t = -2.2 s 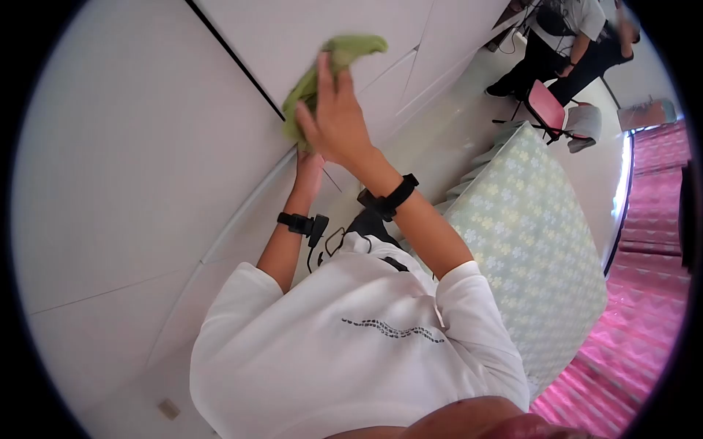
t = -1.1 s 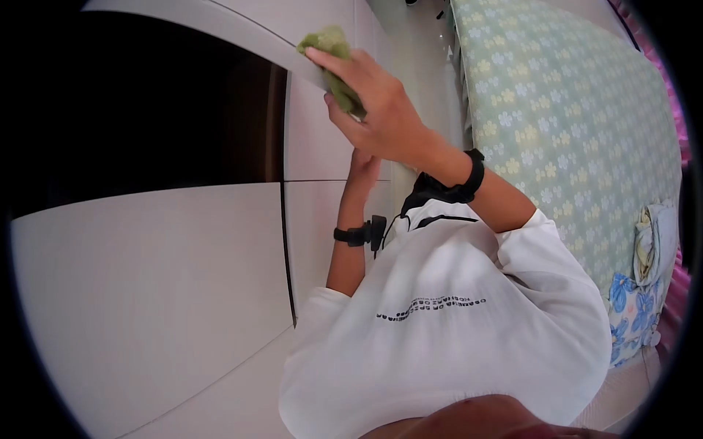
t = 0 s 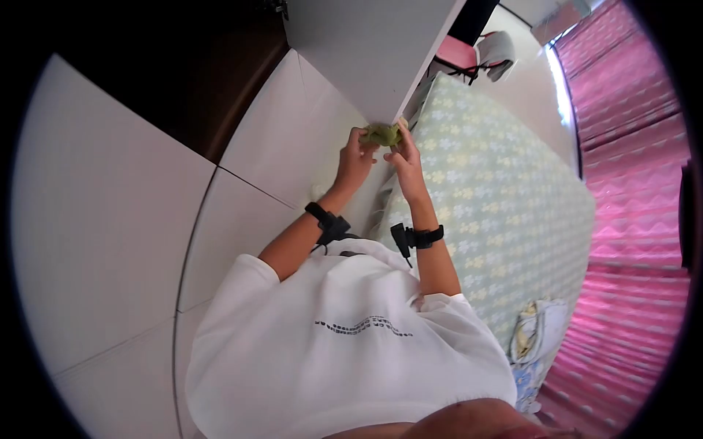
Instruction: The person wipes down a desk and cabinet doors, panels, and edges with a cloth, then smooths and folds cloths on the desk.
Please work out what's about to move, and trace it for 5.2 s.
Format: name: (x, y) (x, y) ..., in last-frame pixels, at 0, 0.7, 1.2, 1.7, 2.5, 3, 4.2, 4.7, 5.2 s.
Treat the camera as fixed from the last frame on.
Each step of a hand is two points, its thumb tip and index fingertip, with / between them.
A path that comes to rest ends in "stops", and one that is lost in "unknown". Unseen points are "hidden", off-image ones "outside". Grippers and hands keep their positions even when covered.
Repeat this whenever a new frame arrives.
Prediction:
green cloth: (382, 135) outside outside (374, 27) (405, 94) (404, 13) (363, 85) (375, 105) (368, 91)
white cabinet door: (368, 49) outside outside outside outside outside outside outside outside
left hand: (374, 144)/(368, 133) outside outside (401, 28)/(409, 16) (422, 108)/(413, 72) (437, 35)/(419, 15) (364, 67)/(380, 69) (373, 85)/(392, 91) (376, 73)/(396, 77)
right hand: (388, 154)/(393, 118) (422, 113)/(430, 81) (434, 35)/(441, 21) outside outside (443, 28)/(456, 7) (415, 98)/(427, 90) (414, 107)/(424, 99) (479, 76)/(480, 57)

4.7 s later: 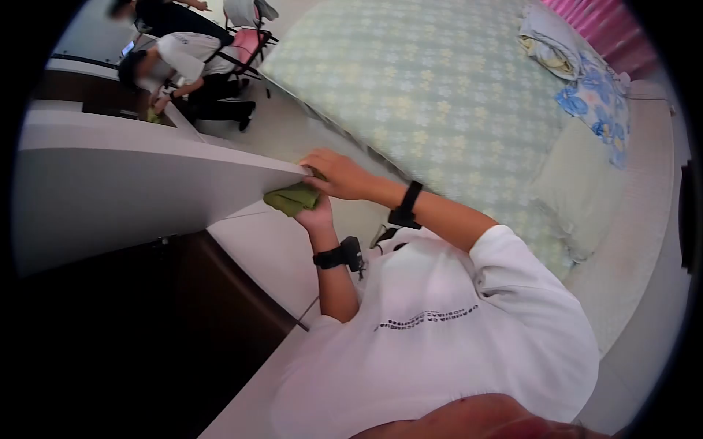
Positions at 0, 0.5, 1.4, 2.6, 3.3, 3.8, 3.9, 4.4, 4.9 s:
green cloth: (292, 198) (278, 206) (247, 223) (147, 270) (167, 250) (238, 223) (252, 219) (311, 199) (292, 210)
white cabinet door: (132, 198) (86, 214) (132, 219) (178, 211) (180, 186) (179, 310) (186, 328) (241, 367) (269, 373)
left hand: (272, 195)/(282, 173) (260, 192)/(269, 171) (220, 222)/(220, 204) (132, 255)/(117, 241) (182, 243)/(162, 238) (255, 236)/(238, 234) (278, 231)/(260, 229) (318, 235)/(303, 238) (329, 227)/(318, 230)
right hand: (307, 181)/(301, 166) (295, 190)/(270, 184) (563, 262)/(559, 215) (327, 212)/(319, 186) (324, 197)/(323, 175) (337, 217)/(322, 197) (343, 219)/(327, 203) (362, 211)/(347, 202) (327, 209)/(292, 206)

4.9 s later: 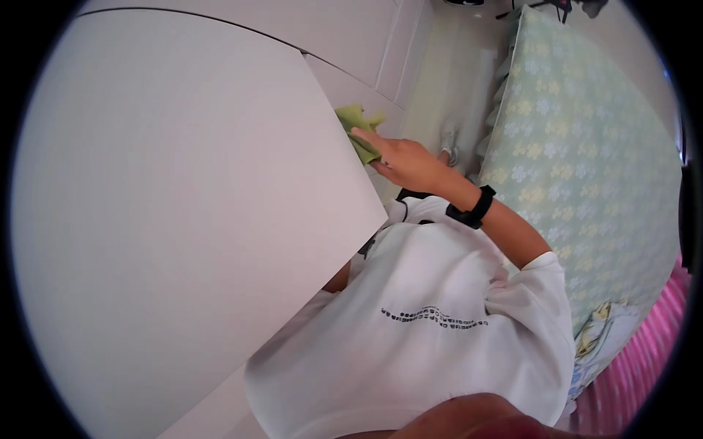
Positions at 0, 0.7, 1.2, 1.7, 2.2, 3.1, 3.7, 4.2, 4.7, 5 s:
green cloth: (358, 130) (350, 124) (349, 159) (341, 135) (279, 163) (298, 99) (227, 127) (175, 74) outside outside
white cabinet door: (187, 198) (216, 228) (233, 241) (244, 248) (207, 231) (112, 261) (112, 261) (112, 261) (112, 261) hidden
left hand: (357, 189)/(350, 168) (367, 155)/(364, 142) (367, 146)/(371, 136) (360, 141)/(374, 131) (332, 164)/(362, 155) (303, 190)/(326, 176) (266, 188)/(280, 149) (246, 111)/(222, 82) outside outside
right hand: (379, 169)/(364, 126) (369, 147)/(345, 132) (364, 181)/(338, 176) (327, 115)/(323, 84) (297, 196)/(264, 161) (273, 82)/(292, 49) (229, 132)/(228, 113) (182, 72)/(174, 56) outside outside

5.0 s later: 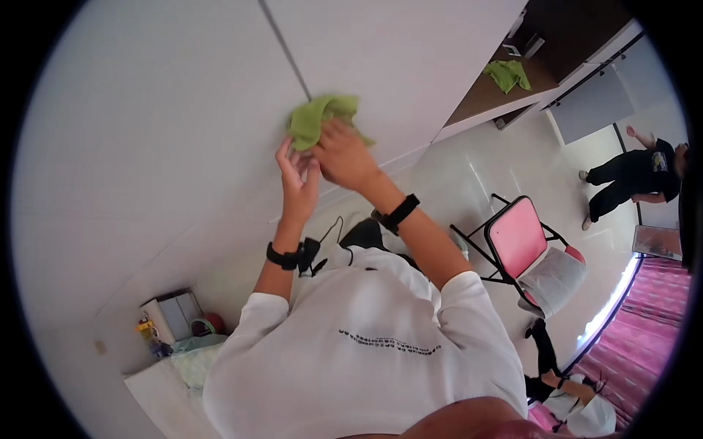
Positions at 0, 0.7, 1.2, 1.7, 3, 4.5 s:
green cloth: (322, 119) (465, 78) (504, 95) (474, 88) (490, 79) (481, 88)
green cloth with yellow stain: (506, 75) (506, 75) (506, 75) (510, 71) (512, 82) (529, 80)
left hand: (314, 155)/(295, 132) (469, 90)/(460, 89) (495, 77)/(487, 75) (491, 94)/(486, 93) (497, 95)/(493, 75) (495, 106)/(493, 90)
right hand: (322, 158)/(311, 142) (460, 111)/(456, 95) (512, 110)/(512, 88) (510, 77)/(506, 67) (515, 95)/(509, 84) (528, 85)/(528, 69)

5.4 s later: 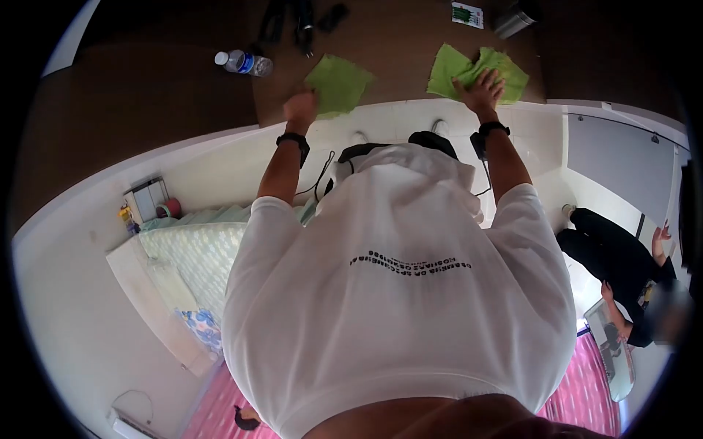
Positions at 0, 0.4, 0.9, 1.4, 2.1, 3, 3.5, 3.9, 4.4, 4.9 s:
green cloth: (337, 85) (342, 79) (352, 65) (354, 65) (352, 65) (352, 59) stops
green cloth with yellow stain: (477, 75) (463, 70) (432, 64) (453, 62) (482, 71) (458, 74) (456, 76) (455, 79) (424, 59) (416, 48)
left hand: (318, 96)/(311, 97) (347, 103)/(356, 80) (375, 68)/(371, 35) (366, 93)/(369, 51) (366, 95)/(363, 54) (423, 101)/(429, 84) (410, 99)/(421, 83) (400, 71)/(400, 61) (402, 29)/(402, 13) (341, 91)/(320, 78)
right hand: (453, 84)/(486, 67) (462, 98)/(456, 68) (437, 90)/(431, 51) (469, 96)/(448, 49) (472, 68)/(492, 72) (479, 107)/(477, 82) (478, 101)/(479, 82) (471, 95)/(472, 91) (447, 83)/(451, 88) (430, 63)/(457, 55)

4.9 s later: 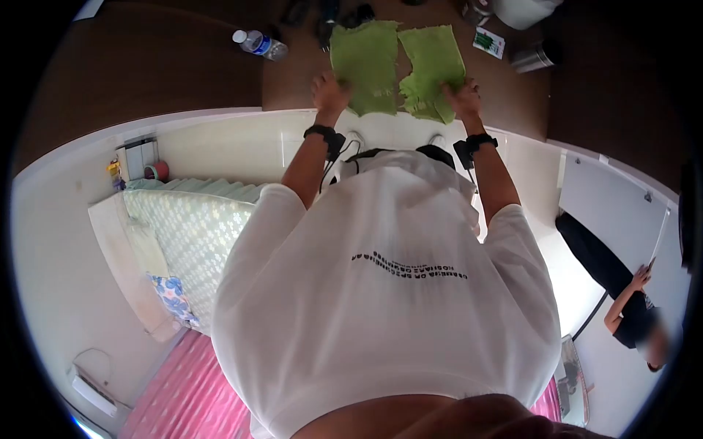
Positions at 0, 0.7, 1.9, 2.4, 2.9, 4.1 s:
green cloth: (365, 67) (372, 71) (466, 66) (473, 69) (473, 69) (461, 85)
green cloth with yellow stain: (432, 72) (437, 83) (428, 100) (385, 83) (384, 84) (374, 80)
left hand: (351, 96)/(334, 80) (357, 57)/(350, 57) (409, 30)/(425, 42) (366, 91)/(359, 72) (382, 90)/(392, 72) (367, 75)/(349, 56)
right hand: (441, 90)/(470, 88) (463, 89)/(463, 86) (414, 60)/(414, 39) (405, 94)/(400, 77) (400, 114)/(403, 91) (458, 81)/(454, 74)

